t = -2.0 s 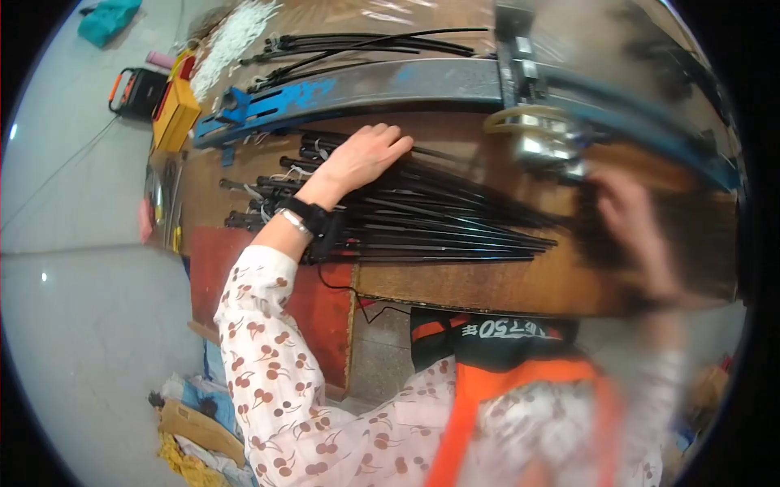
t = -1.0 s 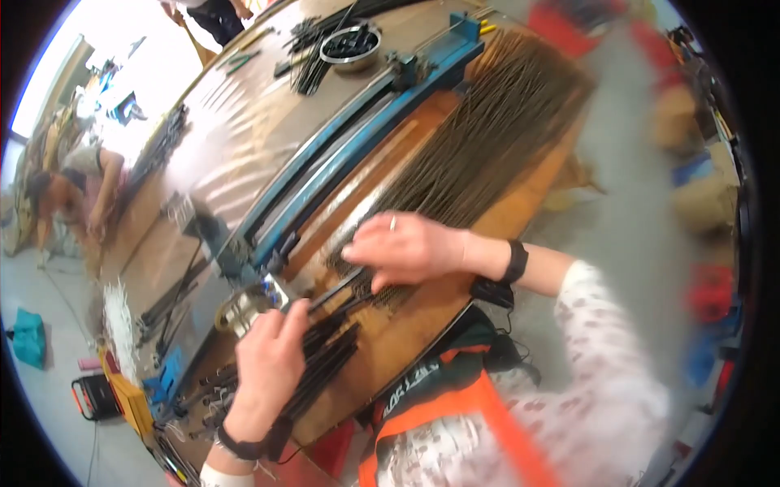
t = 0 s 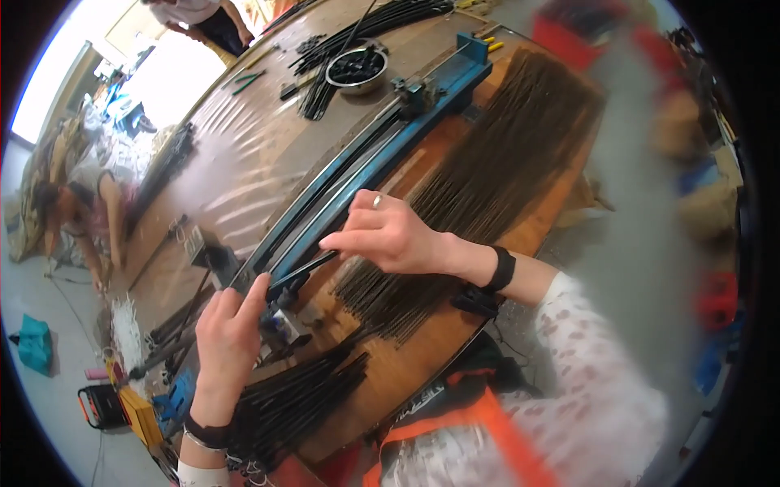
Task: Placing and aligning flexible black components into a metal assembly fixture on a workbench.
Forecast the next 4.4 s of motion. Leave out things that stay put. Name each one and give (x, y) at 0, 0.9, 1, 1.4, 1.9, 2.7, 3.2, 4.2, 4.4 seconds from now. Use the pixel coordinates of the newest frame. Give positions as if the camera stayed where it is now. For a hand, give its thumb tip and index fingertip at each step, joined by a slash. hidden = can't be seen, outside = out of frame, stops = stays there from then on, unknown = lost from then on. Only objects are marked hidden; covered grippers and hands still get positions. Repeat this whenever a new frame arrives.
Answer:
black umbrella shaft: (232, 314) (158, 423) (168, 429) (171, 392) (197, 341) (198, 336) (203, 329) hidden hidden
long coil spring: (408, 201) (141, 245) (144, 255) (235, 255) (295, 216) (280, 228) hidden hidden hidden
long coil spring: hidden hidden hidden hidden hidden hidden hidden (438, 262) (444, 247)
black valve lever: (301, 281) (301, 281) (301, 281) (301, 281) (301, 281) (301, 281) (305, 277) (297, 297) (297, 297)
left hand: (247, 313)/(258, 287) (157, 403)/(146, 393) (166, 408)/(155, 397) (183, 370)/(177, 358) (230, 300)/(225, 298) (229, 294)/(226, 299) (226, 299)/(223, 303) (328, 362)/(332, 344) (317, 372)/(318, 351)
right hand: (355, 242)/(334, 236) (225, 290)/(226, 282) (229, 289)/(232, 282) (326, 167)/(327, 171) (383, 121)/(385, 118) (358, 247)/(347, 236) (326, 280)/(317, 263) (402, 305)/(392, 301) (391, 319)/(384, 307)

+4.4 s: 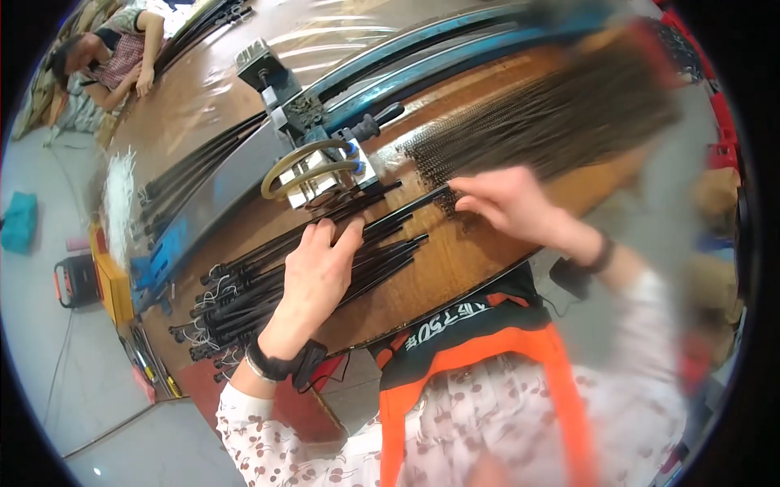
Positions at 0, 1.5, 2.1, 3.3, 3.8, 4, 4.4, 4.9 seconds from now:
black umbrella shaft: (319, 258) (355, 107) (306, 146) (162, 295) (173, 269) (211, 191) (222, 198) (219, 202)
long coil spring: (548, 146) (609, 89) (570, 100) (191, 50) (290, 70) (402, 62) (394, 75) (378, 82)
left hand: (349, 248)/(361, 221) (448, 94)/(467, 76) (402, 130)/(429, 102) (155, 277)/(145, 258) (184, 239)/(177, 221) (273, 145)/(275, 137) (290, 143)/(287, 136) (285, 142)/(277, 151)
right hand: (463, 205)/(459, 188) (548, 106)/(552, 70) (536, 87)/(526, 76) (283, 120)/(285, 116) (415, 39)/(419, 45) (512, 23)/(512, 23) (509, 35)/(511, 33) (486, 122)/(476, 108)

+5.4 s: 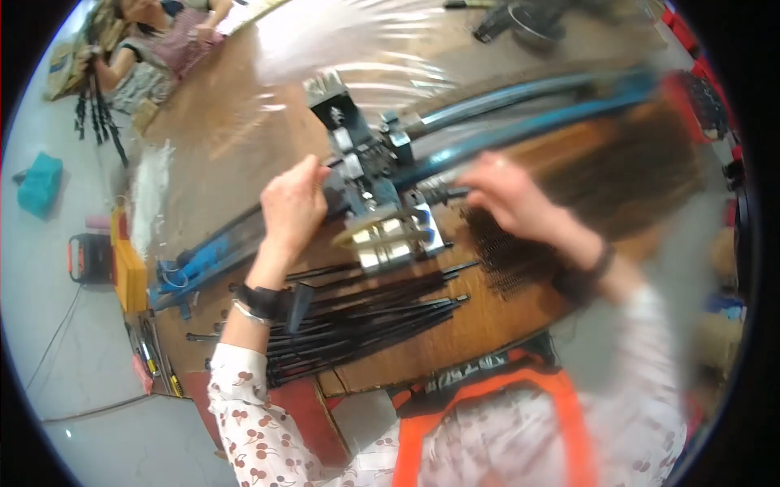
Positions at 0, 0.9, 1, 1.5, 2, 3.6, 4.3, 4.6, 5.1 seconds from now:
black umbrella shaft: hidden (337, 325) (340, 323) (409, 318) (495, 192) hidden hidden hidden (137, 387)
long coil spring: hidden (566, 243) (573, 242) (580, 239) (654, 190) hidden hidden hidden outside
left hand: (322, 164)/(314, 173) (427, 309)/(418, 307) (441, 305)/(433, 303) (467, 305)/(468, 294) (519, 199)/(544, 178) (303, 431)/(280, 417) (498, 170)/(501, 127) (540, 60)/(544, 32) (171, 320)/(151, 282)
right hand: (467, 188)/(459, 176) (509, 274)/(504, 271) (515, 272)/(509, 267) (517, 288)/(512, 269) (605, 185)/(616, 154) (624, 216)/(625, 199) (652, 218)/(643, 206) (554, 206)/(548, 199) (443, 173)/(440, 162)

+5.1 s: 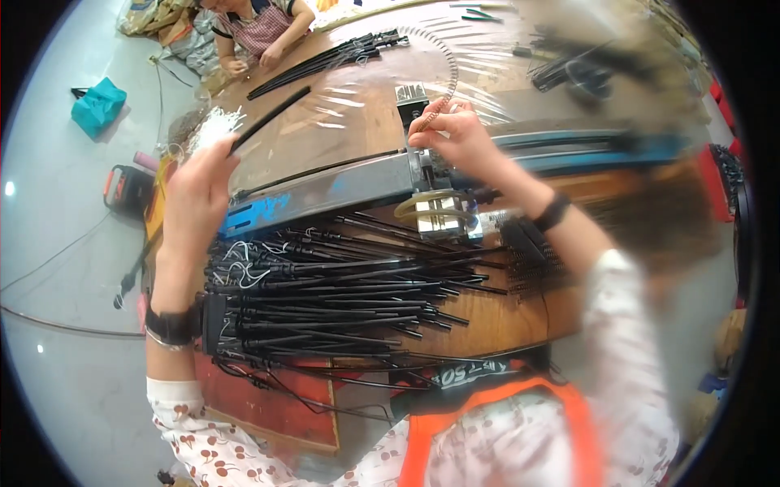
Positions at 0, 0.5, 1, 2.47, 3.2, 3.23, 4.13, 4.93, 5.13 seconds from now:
black umbrella shaft: (189, 185) (224, 216) (329, 159) (316, 187) hidden hidden hidden hidden hidden
long coil spring: (408, 30) (371, 90) (522, 124) hidden hidden hidden hidden hidden hidden
black valve lever: (425, 163) (425, 163) (425, 163) (495, 181) hidden hidden hidden hidden hidden
left hand: (232, 157)/(235, 132) (252, 197)/(254, 178) (407, 146)/(414, 140) (387, 153)/(386, 154) (321, 308)/(324, 279) (318, 358)/(328, 328) (391, 364)/(407, 341) (408, 302)/(419, 288) (428, 309)/(437, 293)
right hand: (412, 142)/(412, 135) (415, 149)/(421, 145) (615, 124)/(615, 122) (509, 194)/(505, 183) (537, 284)/(526, 271) (538, 281)/(527, 269) (534, 268)/(522, 261) (540, 263)/(521, 254) (533, 258)/(518, 250)

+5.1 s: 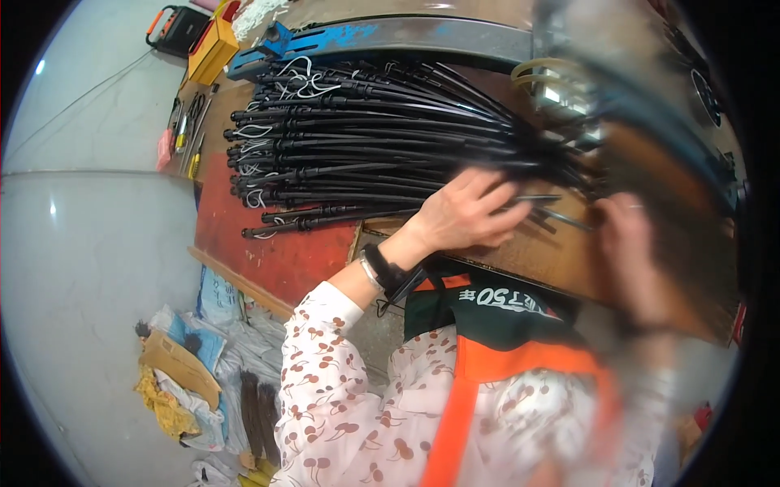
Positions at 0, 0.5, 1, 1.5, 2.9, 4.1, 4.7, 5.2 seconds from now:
black umbrella shaft: hidden (402, 188) (422, 186) (496, 210) (625, 85) (613, 104) (582, 88) (586, 83)
long coil spring: hidden hidden (665, 264) (669, 276) (719, 211) (702, 252) (681, 190) (695, 193)
left hand: (504, 220)/(522, 206) (428, 188)/(426, 175) (484, 189)/(488, 180) (562, 237)/(566, 223) (629, 95)/(650, 95) (611, 120)/(637, 117) (591, 114)/(619, 109) (588, 99)/(620, 92)
right hand: (611, 220)/(603, 205) (610, 216)/(606, 211) (609, 235)/(609, 225) (597, 247)/(602, 235) (707, 239)/(727, 220) unknown

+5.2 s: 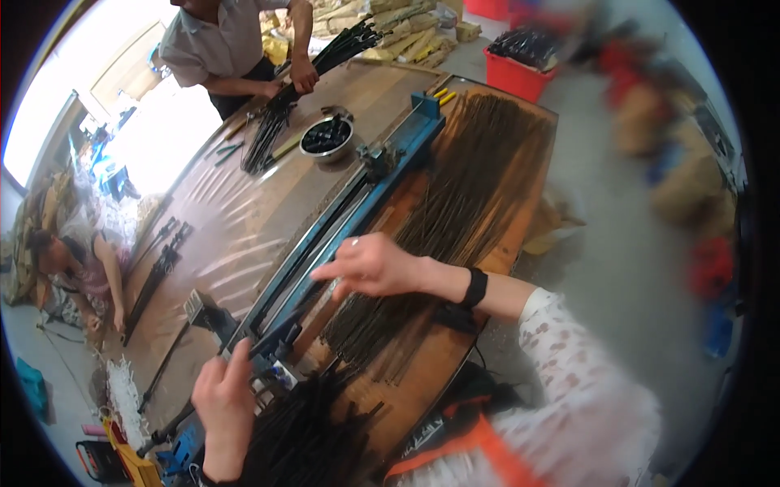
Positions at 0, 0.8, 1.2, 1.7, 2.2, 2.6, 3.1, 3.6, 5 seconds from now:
black umbrella shaft: (232, 371) (164, 483) (174, 476) (187, 401) (194, 402) (198, 395) (199, 394) (194, 392) hidden
long coil spring: (347, 262) (134, 287) (137, 309) (284, 266) (284, 272) (272, 289) hidden hidden hidden
left hand: (246, 367)/(243, 342) (160, 462)/(146, 449) (174, 456)/(162, 444) (221, 355)/(222, 345) (232, 349)/(228, 347) (230, 349)/(227, 356) (227, 352)/(223, 359) (199, 382)/(192, 378) (300, 419)/(297, 412)
right hand: (329, 297)/(310, 281) (212, 338)/(211, 332) (227, 358)/(229, 352) (359, 177)/(358, 175) (359, 186)/(358, 183) (355, 286)/(337, 278) (318, 324)/(306, 320) (348, 359)/(344, 351) (336, 394)/(309, 387)

